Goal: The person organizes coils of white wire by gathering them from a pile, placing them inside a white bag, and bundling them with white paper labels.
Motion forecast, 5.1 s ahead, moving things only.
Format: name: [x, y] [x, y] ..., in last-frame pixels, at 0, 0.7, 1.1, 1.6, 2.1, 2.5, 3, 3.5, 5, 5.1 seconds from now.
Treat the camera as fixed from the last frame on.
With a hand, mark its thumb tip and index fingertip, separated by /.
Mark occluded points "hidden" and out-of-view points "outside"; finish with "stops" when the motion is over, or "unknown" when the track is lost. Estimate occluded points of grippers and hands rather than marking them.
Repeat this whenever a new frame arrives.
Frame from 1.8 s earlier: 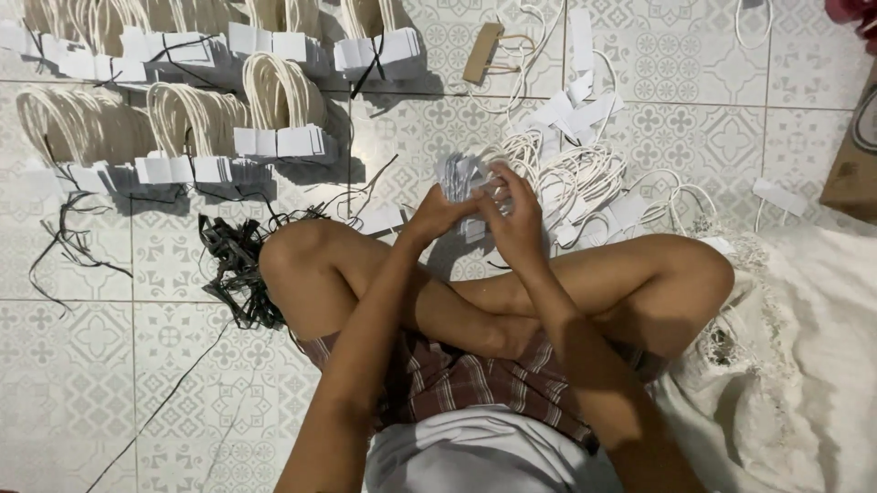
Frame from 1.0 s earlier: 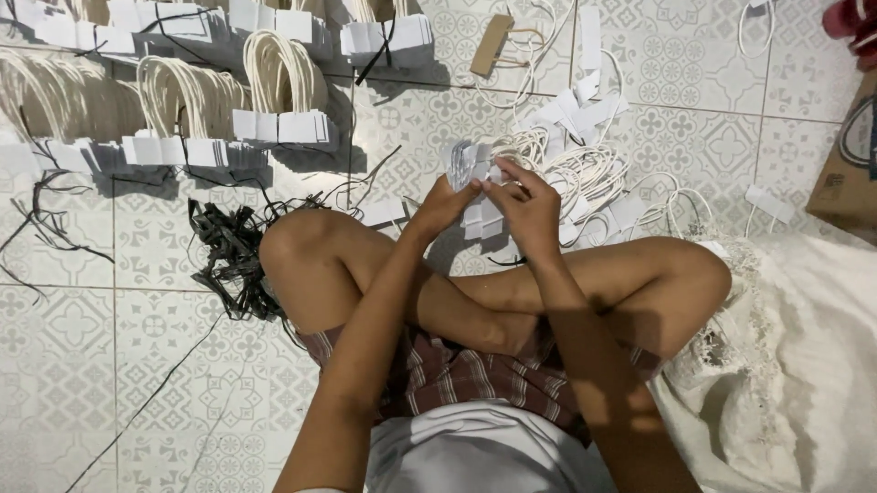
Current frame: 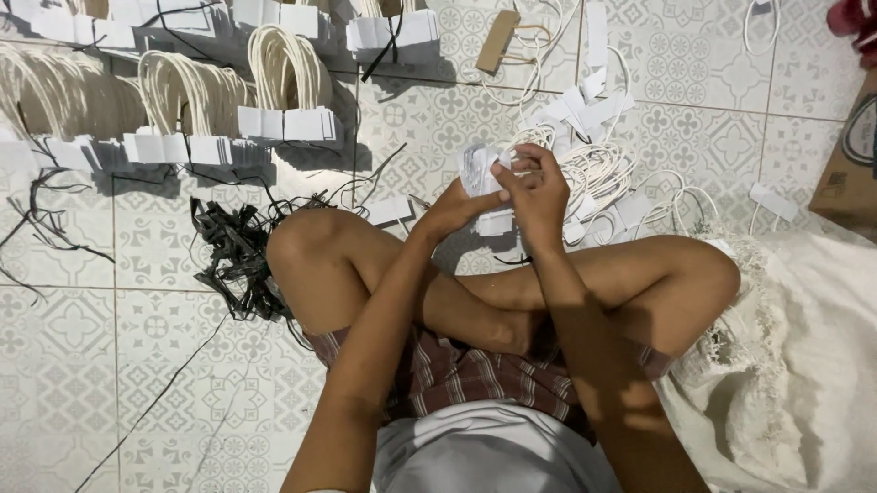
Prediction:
bunch of white cord handles with paper tabs: [488, 175] [494, 185] [496, 200] [495, 196] [498, 205] [499, 209] [498, 215] [495, 204] [448, 172] [451, 173]
left hand: [511, 196]/[505, 172] [502, 189]/[494, 180] [498, 203]/[493, 188] [492, 213]/[493, 183] [500, 217]/[499, 198] [499, 222]/[499, 204] [501, 234]/[503, 214] [498, 210]/[495, 184] [452, 171]/[448, 191] [459, 170]/[455, 190]
right hand: [493, 166]/[518, 149] [472, 242]/[496, 151] [471, 254]/[478, 162] [473, 255]/[486, 157] [477, 261]/[482, 166] [477, 258]/[477, 176] [480, 265]/[476, 179] [470, 249]/[469, 163] [544, 198]/[545, 173] [542, 200]/[543, 175]

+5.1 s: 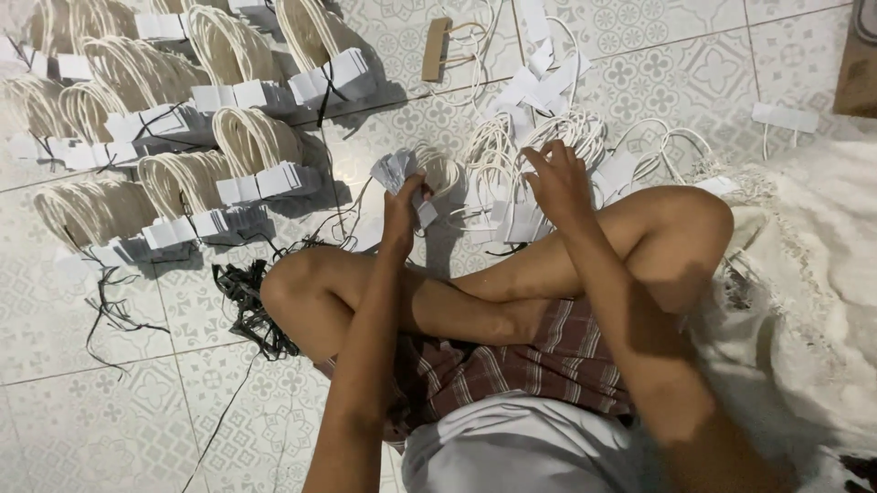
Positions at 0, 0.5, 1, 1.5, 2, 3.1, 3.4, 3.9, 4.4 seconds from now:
bunch of white cord handles with paper tabs: [417, 178] [417, 176] [441, 176] [463, 188] [473, 171] [473, 193] [473, 190] [477, 199] [479, 214]
white cord handle with paper tab: hidden [523, 199] [525, 200] [505, 214] [504, 186] hidden hidden hidden hidden
left hand: [423, 174]/[426, 193] [423, 172]/[424, 196] [445, 178]/[448, 183] [461, 199]/[462, 178] [460, 190]/[459, 167] [464, 184]/[482, 176] [482, 196]/[485, 178] [492, 215]/[489, 193] [508, 211]/[500, 196]
right hand: [528, 177]/[524, 151] [529, 170]/[522, 165] [549, 167]/[543, 154] [521, 158]/[517, 142] [546, 140]/[544, 129] [454, 254]/[458, 150] [453, 255]/[462, 147] [439, 196]/[436, 163] [431, 159]/[470, 189]

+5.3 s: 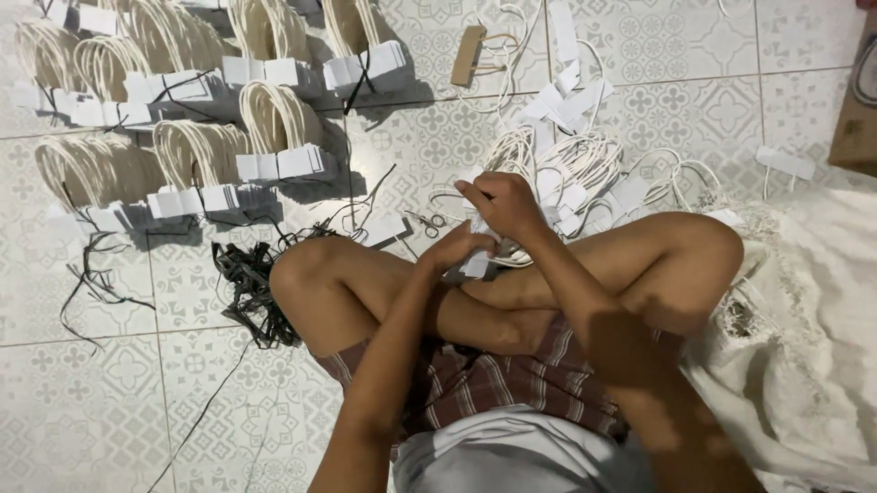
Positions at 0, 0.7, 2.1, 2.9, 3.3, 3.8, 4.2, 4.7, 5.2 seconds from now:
bunch of white cord handles with paper tabs: [493, 244] [435, 192] [438, 179] [450, 177] [458, 186] [458, 186] [462, 192] [458, 195] [465, 213]
white cord handle with paper tab: hidden [524, 222] [560, 180] [529, 185] [485, 202] hidden hidden hidden hidden
left hand: [496, 250]/[500, 249] [426, 181]/[433, 194] [441, 174]/[438, 185] [465, 185]/[463, 176] [471, 194]/[446, 178] [458, 204]/[446, 178] [456, 204]/[450, 179] [461, 195]/[452, 178] [465, 208]/[454, 196]
right hand: [463, 181]/[485, 207] [527, 207]/[526, 202] [576, 166]/[573, 159] [553, 169]/[555, 164] [499, 188]/[503, 182] [483, 207]/[495, 181] [458, 225]/[466, 198] [454, 232]/[460, 202] [460, 266]/[440, 185]

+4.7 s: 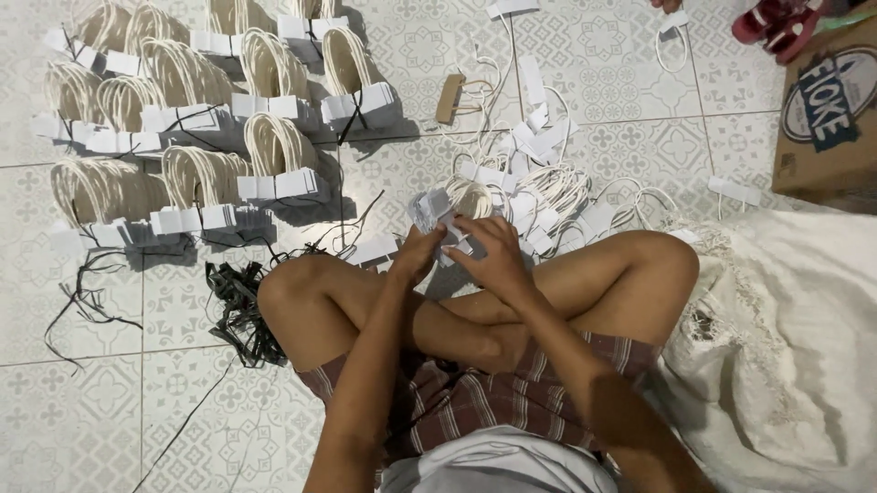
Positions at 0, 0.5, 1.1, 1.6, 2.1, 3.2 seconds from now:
bunch of white cord handles with paper tabs: [449, 216] [457, 234] [458, 237] [452, 211] [396, 197] [476, 180]
loose pile of white cord handles: [534, 205] [534, 205] [534, 205] [534, 205] [536, 206] [589, 194]
left hand: [453, 216]/[442, 204] [456, 230]/[444, 222] [463, 244]/[444, 255] [443, 223]/[443, 222] [386, 205]/[387, 202] [467, 206]/[457, 190]
right hand: [448, 249]/[452, 221] [454, 281]/[435, 204] [451, 283]/[438, 202] [471, 221]/[499, 189] [460, 217]/[462, 184] [466, 204]/[483, 181]

